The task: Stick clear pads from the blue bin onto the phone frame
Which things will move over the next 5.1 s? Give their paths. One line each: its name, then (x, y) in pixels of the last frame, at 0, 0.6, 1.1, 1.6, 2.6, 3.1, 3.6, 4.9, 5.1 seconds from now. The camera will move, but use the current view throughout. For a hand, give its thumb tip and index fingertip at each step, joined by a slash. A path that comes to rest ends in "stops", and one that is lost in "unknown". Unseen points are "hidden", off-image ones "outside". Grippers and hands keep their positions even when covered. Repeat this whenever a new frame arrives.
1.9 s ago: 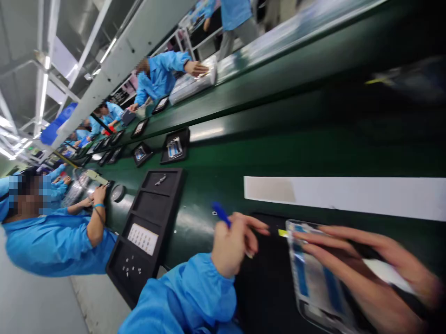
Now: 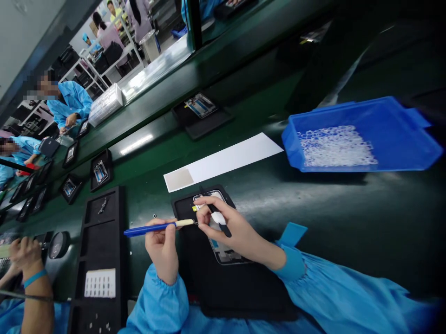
blue pen tool with cream tip: (159, 227) (156, 226) (175, 213) (171, 213) (180, 217) (187, 217) (189, 218) (216, 237) (207, 227)
black tweezers with white patch: (217, 217) (332, 140) (227, 199) (226, 216) (228, 214) (227, 214) (228, 214) (238, 212) (255, 180)
left hand: (170, 222)/(163, 223) (175, 219)/(167, 219) (190, 210)/(186, 209) (184, 209)/(178, 207) (195, 215)/(191, 214) (200, 214)/(198, 213) (203, 214)/(202, 213) (195, 229)/(205, 219) (189, 212)/(200, 202)
right hand: (202, 224)/(196, 207) (303, 152)/(288, 132) (222, 201)/(209, 193) (233, 216)/(205, 208) (232, 215)/(208, 207) (230, 214)/(209, 205) (230, 214)/(209, 205) (230, 203)/(213, 195) (233, 174)/(221, 172)

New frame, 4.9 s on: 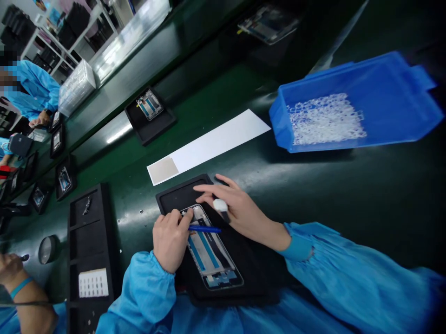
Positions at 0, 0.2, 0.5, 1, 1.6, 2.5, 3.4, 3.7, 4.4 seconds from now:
blue pen tool with cream tip: (201, 228) (192, 220) (182, 182) (184, 183) (159, 179) (185, 198) (187, 198) stops
black tweezers with white patch: (220, 205) (236, 169) (196, 149) (185, 151) (223, 184) (215, 199) (219, 199) stops
left hand: (180, 222)/(190, 211) (173, 206)/(184, 194) (169, 180)/(176, 168) (169, 185)/(177, 171) (163, 184)/(167, 179) (186, 207)/(188, 211) stops
right hand: (212, 196)/(194, 188) (213, 165)/(202, 162) (180, 151)/(185, 155) (174, 155)/(180, 157) (202, 180)/(216, 188) (196, 199)/(207, 209) (200, 199)/(207, 209) stops

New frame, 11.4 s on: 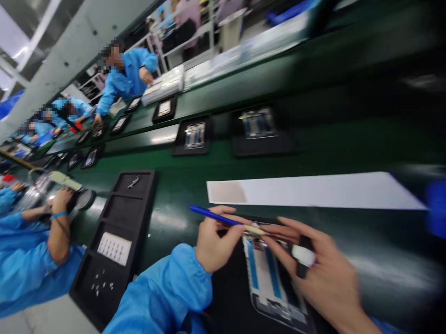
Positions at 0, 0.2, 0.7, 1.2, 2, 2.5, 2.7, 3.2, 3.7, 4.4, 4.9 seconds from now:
blue pen tool with cream tip: (226, 220) (223, 217) (221, 225) (230, 242) (224, 226) (212, 216) (218, 208) (220, 213) (216, 220) (232, 232) (251, 238)
black tweezers with white patch: (303, 254) (307, 250) (314, 243) (314, 242) (338, 238) outside (354, 240) (309, 236) (293, 252) (310, 256) (308, 256)
left hand: (245, 225)/(234, 212) (242, 220)/(229, 209) (239, 226)/(234, 219) (250, 234)/(256, 237) (246, 229)/(233, 227) (244, 220)/(232, 214) (240, 213)/(229, 208) (243, 219)/(234, 216) (237, 225)/(231, 223) (253, 238)/(253, 235) (273, 244)/(274, 242)
right hand: (264, 237)/(276, 219) (270, 232)/(276, 216) (274, 232)/(283, 213) (279, 230)/(283, 214) (301, 232)/(304, 213) outside (327, 231)/(318, 217) (314, 240)/(286, 217) (308, 257)/(267, 233) (306, 258)/(280, 231) (313, 258)/(283, 234)

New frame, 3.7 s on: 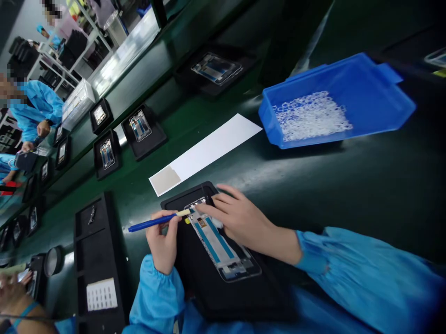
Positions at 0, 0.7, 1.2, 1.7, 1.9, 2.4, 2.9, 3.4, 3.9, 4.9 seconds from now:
blue pen tool with cream tip: (159, 221) (171, 225) (186, 220) (188, 219) (188, 219) (199, 218) (175, 220) (216, 232) (190, 192) (190, 197)
black tweezers with white patch: (215, 212) (224, 207) (223, 208) (223, 207) (223, 207) (225, 211) (230, 217) (248, 186) (193, 155) (228, 190)
left hand: (174, 215)/(172, 215) (187, 219)/(186, 217) (201, 215)/(201, 213) (203, 215)/(204, 211) (203, 214)/(203, 210) (207, 214)/(209, 212) (184, 215)/(185, 216) (196, 225)/(204, 213) (180, 191)/(180, 179) (191, 201)/(194, 205)
right hand: (223, 209)/(196, 207) (224, 209)/(202, 200) (227, 207)/(204, 201) (227, 206)/(203, 201) (225, 207)/(203, 201) (230, 211)/(204, 202) (212, 217)/(208, 209) (231, 183)/(218, 176) (180, 163)/(186, 165) (207, 196)/(221, 202)

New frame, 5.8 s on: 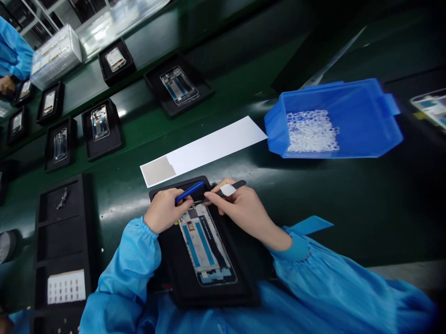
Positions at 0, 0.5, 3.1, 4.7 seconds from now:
blue pen tool with cream tip: (189, 192) (196, 196) hidden (62, 200)

